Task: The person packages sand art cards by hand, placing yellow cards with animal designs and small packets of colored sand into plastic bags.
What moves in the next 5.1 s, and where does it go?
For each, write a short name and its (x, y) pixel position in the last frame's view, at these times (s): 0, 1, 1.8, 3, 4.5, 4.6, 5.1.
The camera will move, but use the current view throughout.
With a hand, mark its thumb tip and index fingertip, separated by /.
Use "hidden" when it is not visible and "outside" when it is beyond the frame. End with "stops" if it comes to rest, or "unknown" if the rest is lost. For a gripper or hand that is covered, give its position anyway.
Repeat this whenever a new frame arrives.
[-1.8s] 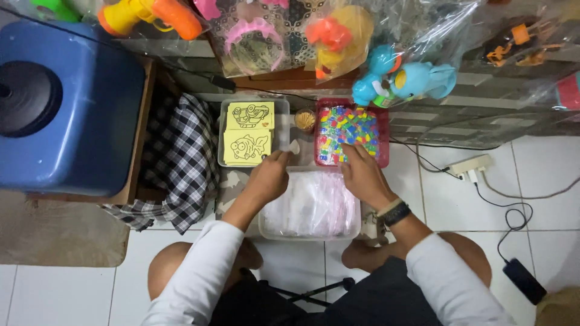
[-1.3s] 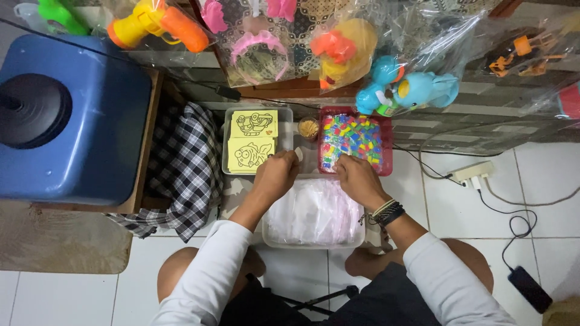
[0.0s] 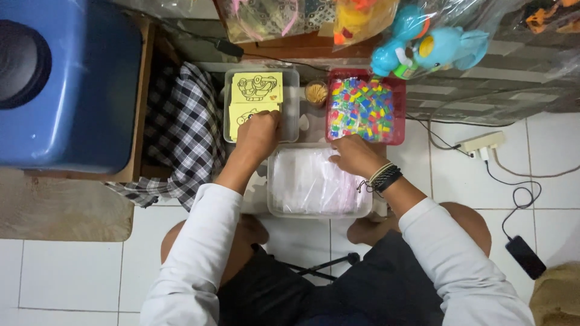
clear plastic bag: hidden hidden (329, 164) (335, 136) (337, 105) stops
left hand: (274, 128)/(276, 129) (282, 139)/(282, 137) (317, 176)/(324, 145) (321, 143)/(322, 137) (328, 118)/(333, 106) (329, 119)/(337, 105) (321, 120)/(325, 112)
right hand: (334, 158)/(332, 150) (337, 161)/(336, 164) (344, 164)/(342, 169) (354, 129)/(353, 123) (341, 109)/(343, 106) (340, 109)/(344, 106) (355, 101)/(352, 102)

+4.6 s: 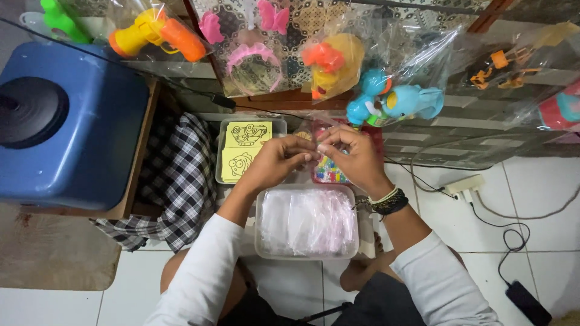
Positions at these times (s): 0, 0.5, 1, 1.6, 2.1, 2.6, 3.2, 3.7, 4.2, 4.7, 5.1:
clear plastic bag: (315, 145) (316, 147) (313, 149) (319, 148) (319, 144) (318, 143) (319, 143) (304, 130) (241, 103) (231, 99) (234, 98)
left hand: (310, 158)/(317, 146) (304, 159)/(307, 152) (305, 163)/(310, 155) (307, 161)/(314, 155) (312, 156)/(316, 154) (309, 153)/(315, 148) (309, 153)/(314, 149) (293, 142)/(298, 134) (240, 121)/(240, 114) (227, 120)/(230, 112) (230, 118)/(232, 109)
right hand: (319, 149)/(322, 147) (331, 143)/(329, 144) (323, 152)/(322, 151) (323, 152)/(323, 151) (326, 147)/(326, 145) (322, 147)/(323, 147) (323, 146)/(324, 146) (337, 131)/(333, 124) (264, 148)/(262, 139) (254, 159)/(264, 135) (258, 160)/(254, 149)

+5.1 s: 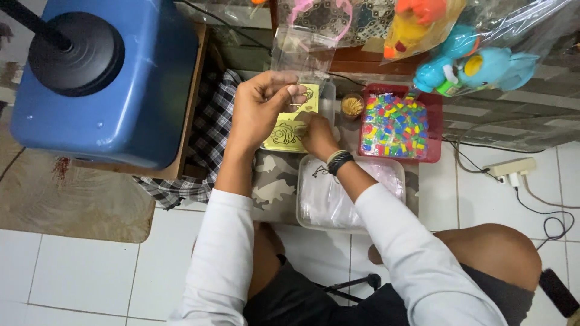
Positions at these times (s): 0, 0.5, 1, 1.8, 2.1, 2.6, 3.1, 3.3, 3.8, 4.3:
clear plastic bag: (301, 63) (307, 61) (387, 103) (394, 122) (400, 116) (392, 116) (380, 111) (371, 102) (376, 103) (377, 101)
yellow card with fish drawing: (286, 133) (376, 113) (524, 88) (498, 122) (478, 124) (448, 137) (419, 125) (409, 121) (423, 122) (431, 119)
left hand: (293, 87)/(296, 77) (304, 81)/(305, 71) (380, 128)/(386, 121) (386, 144)/(387, 137) (388, 134)/(392, 128) (391, 121)/(387, 120) (365, 130)/(367, 119) (358, 124)/(360, 115) (364, 124)/(364, 119) (372, 121)/(370, 116)
right hand: (299, 135)/(296, 123) (389, 106)/(385, 110) (499, 87)/(506, 88) (455, 101)/(452, 101) (431, 103)/(443, 101) (407, 112)/(408, 109) (417, 103)/(418, 96) (417, 114)/(412, 108) (406, 125)/(401, 126) (421, 125)/(420, 121)

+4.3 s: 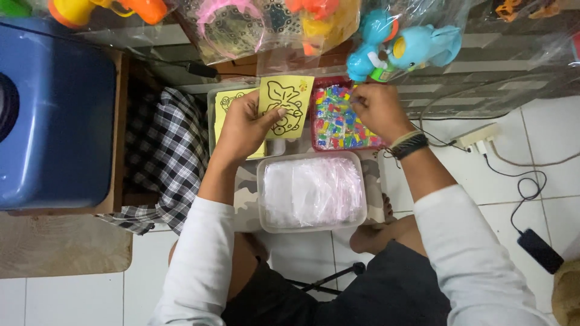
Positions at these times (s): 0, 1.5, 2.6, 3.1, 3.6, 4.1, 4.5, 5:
clear plastic bag: (287, 93) (308, 100) (310, 106) (310, 107) (307, 103) stops
yellow card with fish drawing: (285, 107) (303, 118) (305, 123) (306, 122) (304, 117) stops
small packet of colored sand: (349, 98) (319, 100) (316, 109) (317, 127) (312, 124) stops
left hand: (287, 113)/(285, 109) (305, 130)/(304, 124) (310, 132)/(305, 129) (306, 127)/(299, 133) (300, 123)/(297, 126) (297, 123)/(297, 124) stops
right hand: (355, 106)/(353, 102) (323, 84)/(321, 83) (319, 97)/(317, 101) (322, 95)/(322, 99) (322, 92)/(323, 93) stops

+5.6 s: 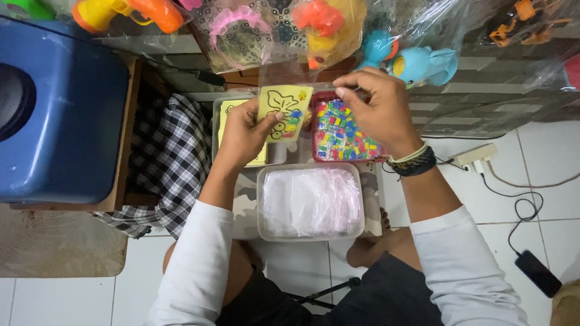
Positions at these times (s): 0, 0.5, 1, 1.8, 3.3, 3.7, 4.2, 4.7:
clear plastic bag: (285, 100) (285, 98) (280, 94) (303, 107) (314, 119) stops
yellow card with fish drawing: (284, 113) (283, 112) (277, 108) (297, 124) (310, 134) stops
small packet of colored sand: (293, 121) (291, 120) (287, 116) (305, 132) (318, 142) stops
wooden toothpick: hidden hidden hidden (342, 76) (319, 101) hidden hidden hidden
left hand: (284, 115)/(282, 113) (282, 115)/(280, 113) (276, 111)/(275, 109) (293, 129)/(294, 122) (310, 138)/(305, 139) (307, 137)/(301, 141) (308, 138)/(305, 144) (309, 131)/(301, 144)
right hand: (339, 92)/(334, 88) (310, 107)/(310, 108) (308, 107)/(311, 109) (358, 65)/(362, 63) (319, 97)/(317, 103) (329, 107)/(326, 97) (323, 109)/(318, 105) (321, 110)/(319, 109)

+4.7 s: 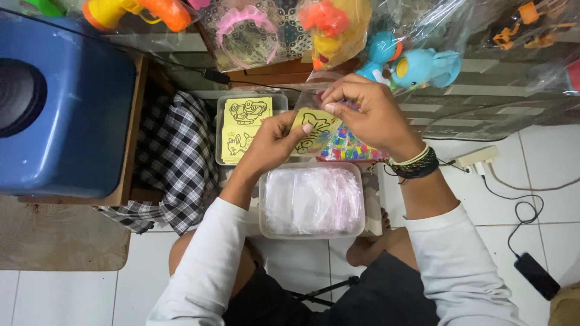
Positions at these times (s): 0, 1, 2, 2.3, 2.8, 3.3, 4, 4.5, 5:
clear plastic bag: (315, 120) (311, 112) (308, 111) (310, 112) (314, 107) (304, 107) (307, 116) (309, 125) (313, 129)
yellow card with fish drawing: (314, 131) (306, 125) (306, 128) (308, 129) (313, 126) (303, 124) (306, 128) (309, 127) (313, 130)
left hand: (313, 129)/(305, 142) (305, 121)/(307, 121) (297, 108)/(303, 103) (291, 101)/(292, 88) (303, 108)/(290, 78) (293, 111)/(294, 97) (296, 119)/(299, 104) (296, 114)/(295, 112) (295, 119)/(295, 114)
right hand: (325, 108)/(324, 108) (326, 110)/(326, 110) (329, 103)/(328, 97) (331, 95)/(328, 99) (340, 87)/(334, 93) (331, 110)/(339, 80) (325, 115)/(326, 101) (323, 113)/(324, 110) (331, 108)/(334, 94)

